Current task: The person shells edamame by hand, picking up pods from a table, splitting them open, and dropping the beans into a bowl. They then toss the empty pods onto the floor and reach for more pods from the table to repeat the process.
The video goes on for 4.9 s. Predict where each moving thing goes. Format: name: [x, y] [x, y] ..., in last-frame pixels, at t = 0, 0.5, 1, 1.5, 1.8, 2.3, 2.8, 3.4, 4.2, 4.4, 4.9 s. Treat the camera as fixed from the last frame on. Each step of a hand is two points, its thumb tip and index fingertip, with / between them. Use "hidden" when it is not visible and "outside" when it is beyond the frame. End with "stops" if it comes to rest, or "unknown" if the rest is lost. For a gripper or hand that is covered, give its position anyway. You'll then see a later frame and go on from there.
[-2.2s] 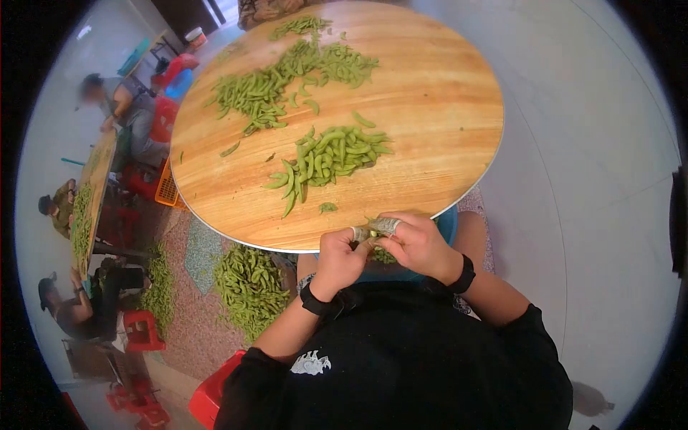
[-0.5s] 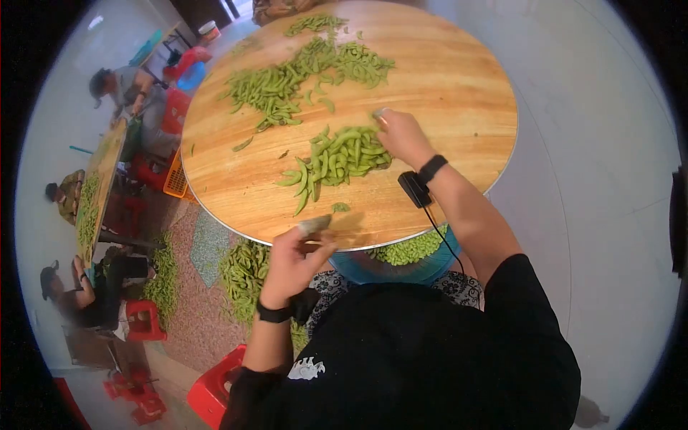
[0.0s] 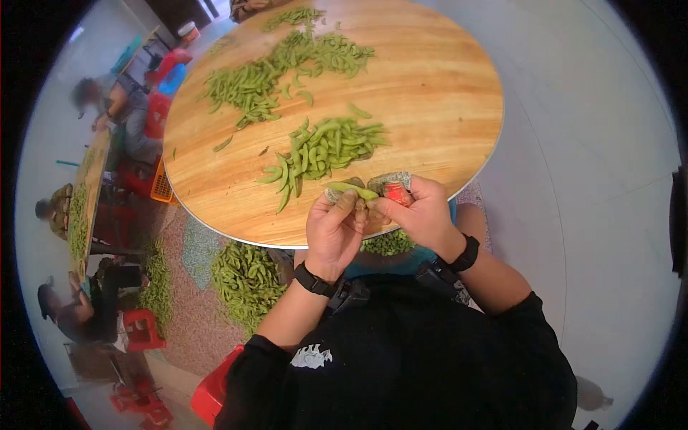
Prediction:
small red-handled knife: [396, 193] [394, 208] [398, 211] [395, 213] hidden hidden hidden [388, 208] [392, 214] [392, 213] [379, 216]
green edamame pod: [354, 190] [355, 200] [360, 208] [360, 221] [356, 228] [306, 277] hidden hidden hidden hidden hidden
green edamame pod: [360, 112] [360, 112] [360, 112] [360, 112] [360, 112] [360, 112] [357, 105] [338, 202] [349, 212] [351, 215] [354, 226]
left hand: [346, 191]/[353, 188] [354, 202]/[357, 196] [365, 211]/[366, 204] [361, 222]/[365, 224] [360, 229]/[365, 232] [302, 272]/[302, 273] [305, 243]/[299, 221] [334, 198]/[342, 191] [359, 217]/[362, 209] [367, 221]/[363, 214] [368, 231]/[358, 238]
right hand: [377, 201]/[379, 192] [388, 214]/[407, 216] [385, 222]/[403, 226] [383, 229]/[389, 227] [373, 241]/[372, 231] [403, 253]/[414, 244] [368, 114]/[372, 110] [377, 214]/[397, 216] [380, 218]/[396, 224] [378, 216]/[395, 219] [368, 227]/[386, 216]

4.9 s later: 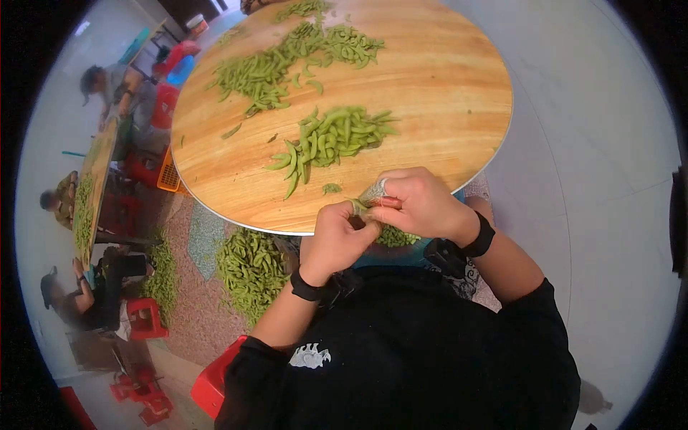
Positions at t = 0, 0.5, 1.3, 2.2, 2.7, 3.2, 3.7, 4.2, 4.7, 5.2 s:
small red-handled knife: [387, 201] [395, 205] [391, 218] [388, 215] [385, 217] [389, 215] [388, 221] [394, 211] [399, 205] [400, 211]
green edamame pod: [362, 209] [364, 207] [362, 212] [360, 220] [368, 238] [364, 216] [365, 215] [371, 216] stops
left hand: [376, 217]/[365, 224] [373, 222]/[370, 225] [352, 209]/[359, 206] [353, 203]/[360, 204] [355, 219]/[365, 214] [364, 216]/[363, 206] [360, 219]/[363, 200] [363, 214]/[371, 207] [368, 213]/[374, 204] [376, 210]/[382, 209]
right hand: [376, 212]/[395, 201] [385, 216]/[397, 208] [380, 222]/[385, 216] [378, 221]/[384, 214] [375, 230]/[376, 234] [379, 223]/[397, 218] [378, 226]/[391, 219] [382, 219]/[405, 216] [386, 218]/[385, 210] [389, 215]/[392, 207]

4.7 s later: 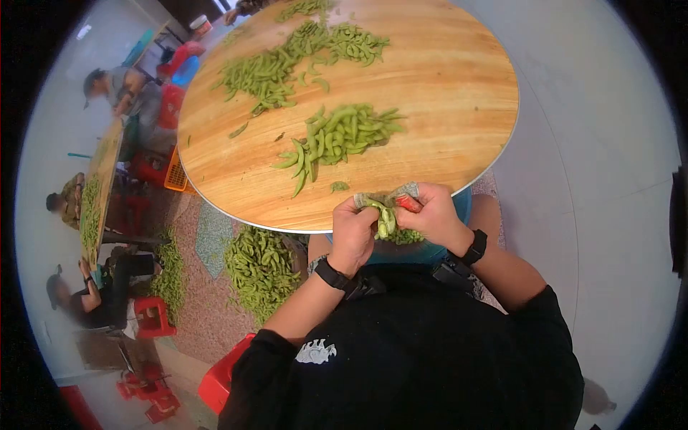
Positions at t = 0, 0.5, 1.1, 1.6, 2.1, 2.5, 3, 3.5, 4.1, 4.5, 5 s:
small red-handled knife: [406, 202] [408, 209] [439, 192] [429, 188] [417, 184] [411, 201] [416, 207] [413, 208] [410, 211] [407, 208] [405, 206]
green edamame pod: [383, 216] [381, 211] [411, 197] [381, 193] [346, 189] [342, 201] [349, 215] [340, 207] [343, 210] [343, 208] [333, 208]
green edamame pod: hidden hidden hidden hidden [377, 183] [379, 195] [390, 218] [376, 200] [382, 216] [375, 200] [377, 204]
left hand: [376, 211]/[382, 202] [384, 208]/[390, 207] [401, 227]/[407, 204] [353, 203]/[359, 197] [366, 179]/[374, 175] [366, 190]/[374, 182] [377, 207]/[383, 199] [361, 196]/[371, 189] [364, 205]/[374, 198] [370, 198]/[375, 194] [363, 197]/[363, 190]
right hand: [393, 215]/[393, 208] [397, 212]/[399, 204] [426, 190]/[431, 185] [380, 129]/[374, 119] [403, 193]/[419, 197] [401, 207]/[420, 208] [400, 217]/[416, 220] [403, 214]/[418, 212] [398, 223]/[415, 223] [397, 216]/[417, 215] [396, 215]/[416, 217]

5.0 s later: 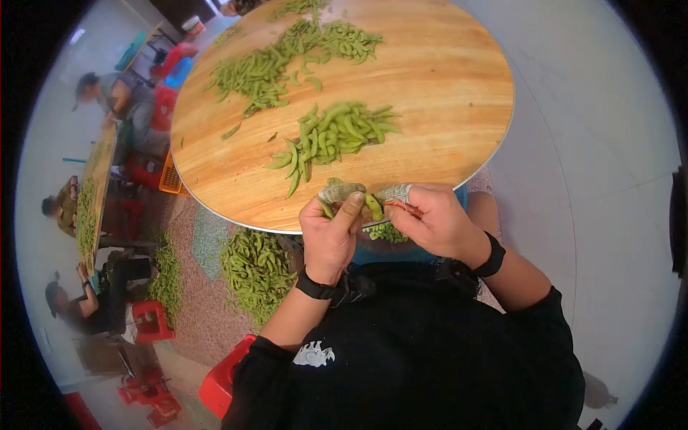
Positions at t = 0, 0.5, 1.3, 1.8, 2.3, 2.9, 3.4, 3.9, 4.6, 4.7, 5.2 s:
green edamame pod: [327, 210] [336, 211] [340, 209] [343, 213] [347, 223] [342, 222] [342, 213] [348, 219] stops
green edamame pod: [372, 204] [377, 219] [379, 206] [378, 207] [382, 209] [365, 204] [364, 201] [369, 208] [364, 202] stops
left hand: [357, 197]/[357, 190] [365, 204]/[367, 198] [369, 203]/[373, 195] [370, 204]/[370, 205] [373, 211]/[375, 207] [369, 213]/[372, 213] [370, 204]/[371, 204] [384, 211]/[382, 209] [372, 205]/[374, 209] stops
right hand: [391, 215]/[412, 216] [391, 215]/[410, 220] [395, 205]/[409, 204] [383, 217]/[392, 207] [388, 218]/[390, 208] [390, 219]/[391, 210] [393, 217]/[398, 214] [394, 213]/[397, 222] [390, 215]/[392, 202] [393, 210]/[395, 197] [390, 198]/[392, 183]

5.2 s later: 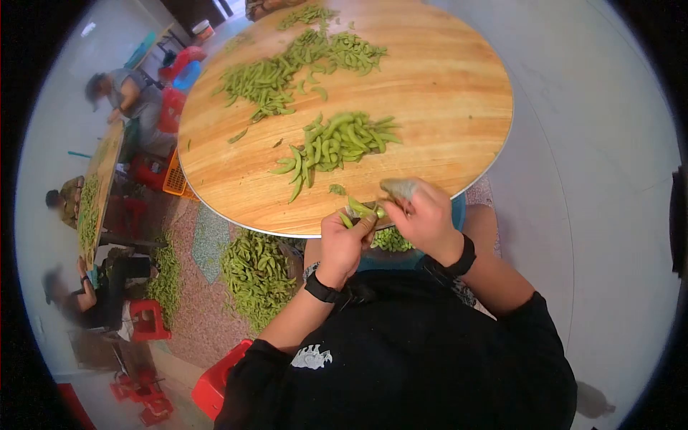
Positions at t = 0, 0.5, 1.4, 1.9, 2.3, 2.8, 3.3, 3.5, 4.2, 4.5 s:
small red-handled knife: [399, 217] [394, 220] [384, 193] [377, 177] [399, 196] [399, 210] [397, 197] [407, 212] [406, 204] [405, 217]
green edamame pod: hidden hidden hidden [345, 186] [369, 188] [368, 207] [362, 200] [371, 202] [379, 213] [380, 214]
left hand: [373, 212]/[374, 215] [368, 226]/[369, 225] [272, 251]/[263, 232] [325, 176]/[334, 172] [347, 177]/[355, 172] [350, 203]/[358, 190] [373, 204]/[372, 199] [373, 207]/[378, 203] [374, 213]/[378, 223] [376, 214]/[381, 223]
right hand: [388, 203]/[390, 189] [379, 230]/[383, 213] [301, 183]/[312, 175] [364, 189]/[366, 182] [389, 203]/[400, 207] [385, 207]/[384, 216] [388, 204]/[398, 212] [390, 201]/[394, 212] [395, 215]/[393, 207] [394, 221]/[388, 207]

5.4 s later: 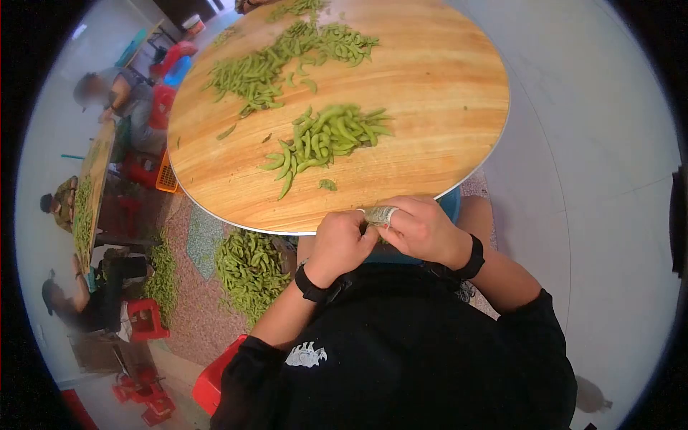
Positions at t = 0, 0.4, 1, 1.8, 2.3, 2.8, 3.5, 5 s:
small red-handled knife: [392, 221] [390, 224] [395, 212] [402, 197] [332, 131] [377, 186] [380, 204] [386, 197]
green edamame pod: hidden hidden [376, 223] [339, 214] [303, 222] [315, 199] [321, 203] [328, 211]
green edamame pod: hidden hidden hidden hidden hidden [347, 191] [353, 199] [363, 207]
left hand: [374, 227]/[361, 232] [376, 232]/[364, 235] [378, 230]/[369, 230] [343, 221]/[350, 208] [316, 221]/[317, 199] [337, 189]/[339, 185] [344, 193]/[340, 193] [355, 208]/[358, 198]
right hand: [381, 225]/[384, 216] [387, 225]/[387, 215] [386, 220]/[392, 215] [392, 209]/[403, 202] [334, 139]/[330, 129] [360, 192]/[359, 196] [371, 209]/[388, 210] [373, 204]/[386, 211]

